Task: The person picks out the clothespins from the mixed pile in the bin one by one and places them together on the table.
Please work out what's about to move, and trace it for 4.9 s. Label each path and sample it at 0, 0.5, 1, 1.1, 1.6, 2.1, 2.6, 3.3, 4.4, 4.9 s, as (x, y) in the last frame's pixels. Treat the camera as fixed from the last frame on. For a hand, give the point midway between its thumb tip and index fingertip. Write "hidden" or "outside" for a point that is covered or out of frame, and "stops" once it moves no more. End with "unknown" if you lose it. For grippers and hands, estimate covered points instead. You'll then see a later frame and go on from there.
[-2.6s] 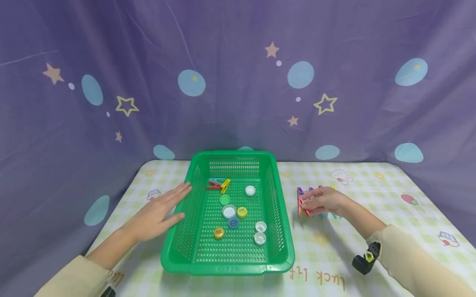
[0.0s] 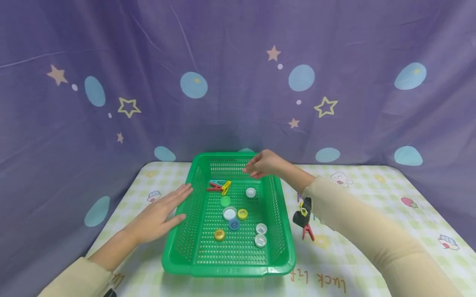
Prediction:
yellow clothespin: (226, 188) (226, 188) (226, 188) (226, 188) (225, 189) (228, 188) (227, 188) (224, 180) (233, 177) (259, 182)
right hand: (239, 171) (220, 172) (227, 174) (227, 175) (220, 186) (222, 186) (225, 188) (220, 180) (229, 175) (254, 181)

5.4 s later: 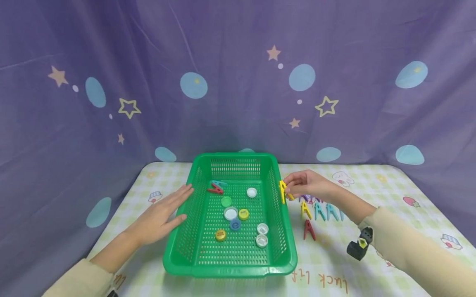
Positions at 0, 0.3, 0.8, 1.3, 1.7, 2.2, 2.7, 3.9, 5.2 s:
yellow clothespin: (283, 191) (297, 198) (318, 214) (322, 228) (323, 228) (324, 232) stops
right hand: (279, 189) (293, 197) (314, 213) (318, 226) (319, 228) (320, 220) (297, 193) (221, 171) (221, 187)

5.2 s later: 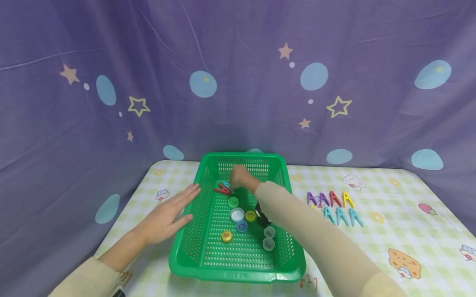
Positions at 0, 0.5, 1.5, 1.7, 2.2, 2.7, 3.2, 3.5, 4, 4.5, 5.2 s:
light blue clothespin: (225, 185) (231, 190) (224, 182) (224, 180) (227, 175) (238, 169) (256, 172) (269, 174) (289, 184) (308, 196) (333, 213)
right hand: (228, 187) (231, 191) (221, 182) (219, 180) (222, 176) (232, 169) (250, 172) (263, 175) (283, 183) (302, 193) (329, 212)

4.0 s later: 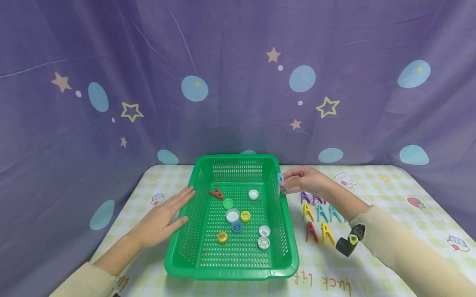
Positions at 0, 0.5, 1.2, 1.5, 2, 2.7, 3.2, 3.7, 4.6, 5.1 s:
light blue clothespin: (280, 183) (299, 194) (325, 210) (335, 217) (341, 225) (339, 231) stops
right hand: (275, 183) (295, 192) (321, 209) (330, 215) (337, 225) (335, 231) (334, 213) (310, 191) (258, 168) (230, 173)

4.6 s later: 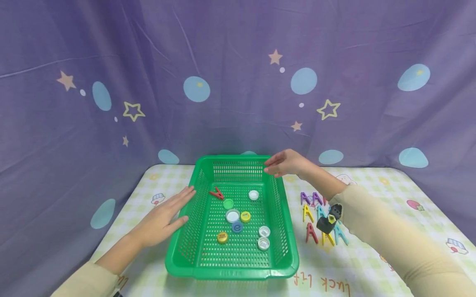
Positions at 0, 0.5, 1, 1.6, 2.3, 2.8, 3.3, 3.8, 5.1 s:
red clothespin: (217, 194) (217, 194) (217, 194) (218, 195) (215, 194) (211, 185) (212, 179) (214, 174) (251, 177)
right hand: (259, 169) (231, 173) (216, 183) (212, 192) (214, 196) (208, 187) (206, 175) (207, 169) (242, 175)

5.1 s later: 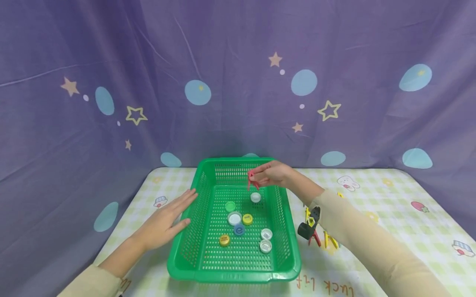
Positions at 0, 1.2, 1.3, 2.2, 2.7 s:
red clothespin: (252, 179) (283, 198) (290, 200) (339, 223) hidden
right hand: (243, 177) (275, 193) (281, 196) (330, 216) unknown

